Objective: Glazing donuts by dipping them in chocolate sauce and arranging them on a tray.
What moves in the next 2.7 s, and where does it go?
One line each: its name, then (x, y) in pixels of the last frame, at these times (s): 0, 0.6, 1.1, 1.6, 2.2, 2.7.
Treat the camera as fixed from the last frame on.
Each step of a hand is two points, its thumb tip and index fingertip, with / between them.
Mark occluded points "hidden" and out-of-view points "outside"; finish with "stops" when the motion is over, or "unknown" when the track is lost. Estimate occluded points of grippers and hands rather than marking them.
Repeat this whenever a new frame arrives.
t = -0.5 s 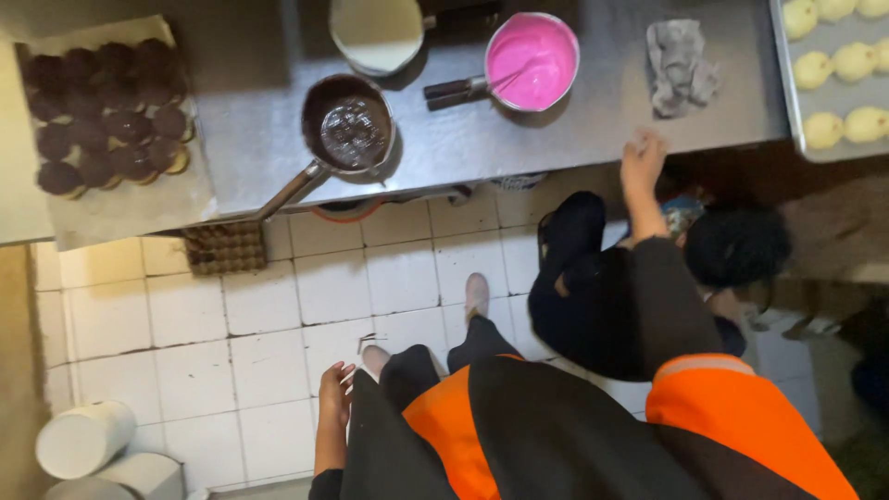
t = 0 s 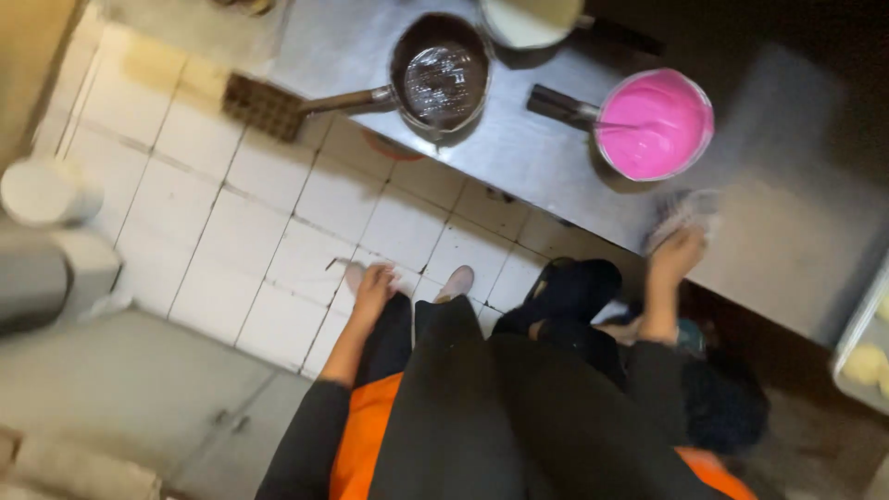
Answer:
grey cleaning cloth: (686, 218) (541, 258) (599, 293) (631, 243) (628, 247) (720, 252)
left hand: (389, 271)/(393, 265) (432, 183)/(436, 182) (369, 105)/(382, 108) (365, 128)/(386, 136) (374, 129)/(383, 135) (255, 232)/(277, 218)
right hand: (677, 227)/(679, 224) (560, 262)/(554, 252) (636, 292)/(631, 278) (665, 242)/(655, 222) (666, 245)/(656, 224) (736, 237)/(740, 227)

